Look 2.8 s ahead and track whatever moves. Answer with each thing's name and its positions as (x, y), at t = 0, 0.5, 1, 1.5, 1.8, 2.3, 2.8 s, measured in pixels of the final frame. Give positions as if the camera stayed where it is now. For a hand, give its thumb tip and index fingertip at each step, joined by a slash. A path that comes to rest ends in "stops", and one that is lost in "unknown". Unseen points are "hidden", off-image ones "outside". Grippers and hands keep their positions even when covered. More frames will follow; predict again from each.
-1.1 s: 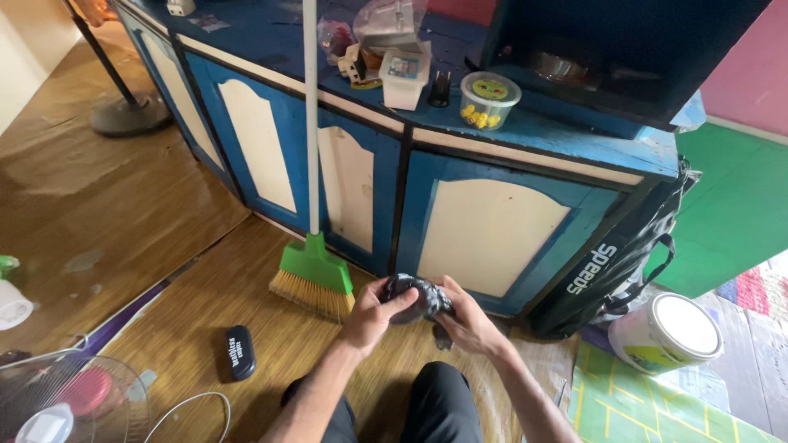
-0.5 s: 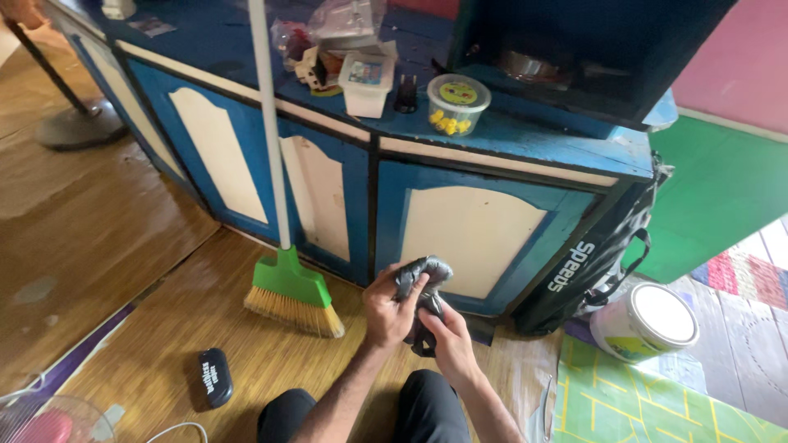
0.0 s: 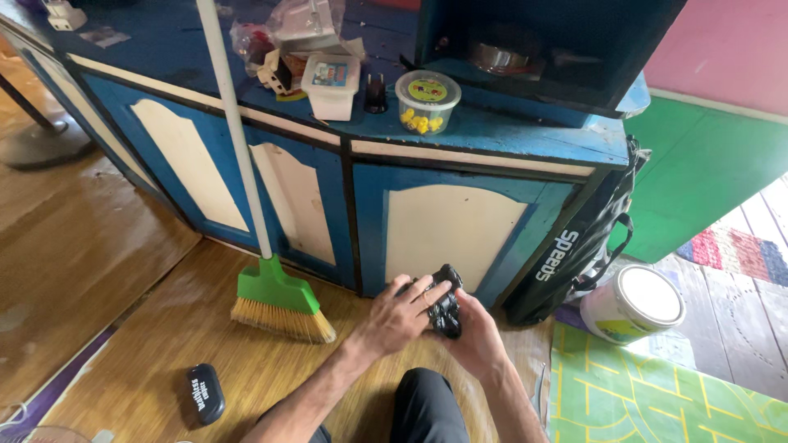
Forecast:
crumpled black plastic bag: (445, 303) (456, 298) (447, 286) (438, 234) (466, 201) (492, 192) (502, 180)
round clear plastic tub with yellow contents: (426, 102) (426, 102) (426, 102) (426, 102) (426, 102) (437, 106) (462, 190)
left hand: (437, 332)/(428, 316) (444, 316)/(432, 275) (435, 283)/(433, 265) (436, 242)/(424, 225) (453, 170)/(434, 153) (454, 121)/(432, 94) (482, 223)/(457, 185)
right hand: (463, 297)/(443, 295) (463, 297)/(453, 272) (463, 289)/(459, 263) (446, 249)/(447, 221) (476, 210)/(479, 189) (499, 201)/(504, 181) (502, 194)/(507, 176)

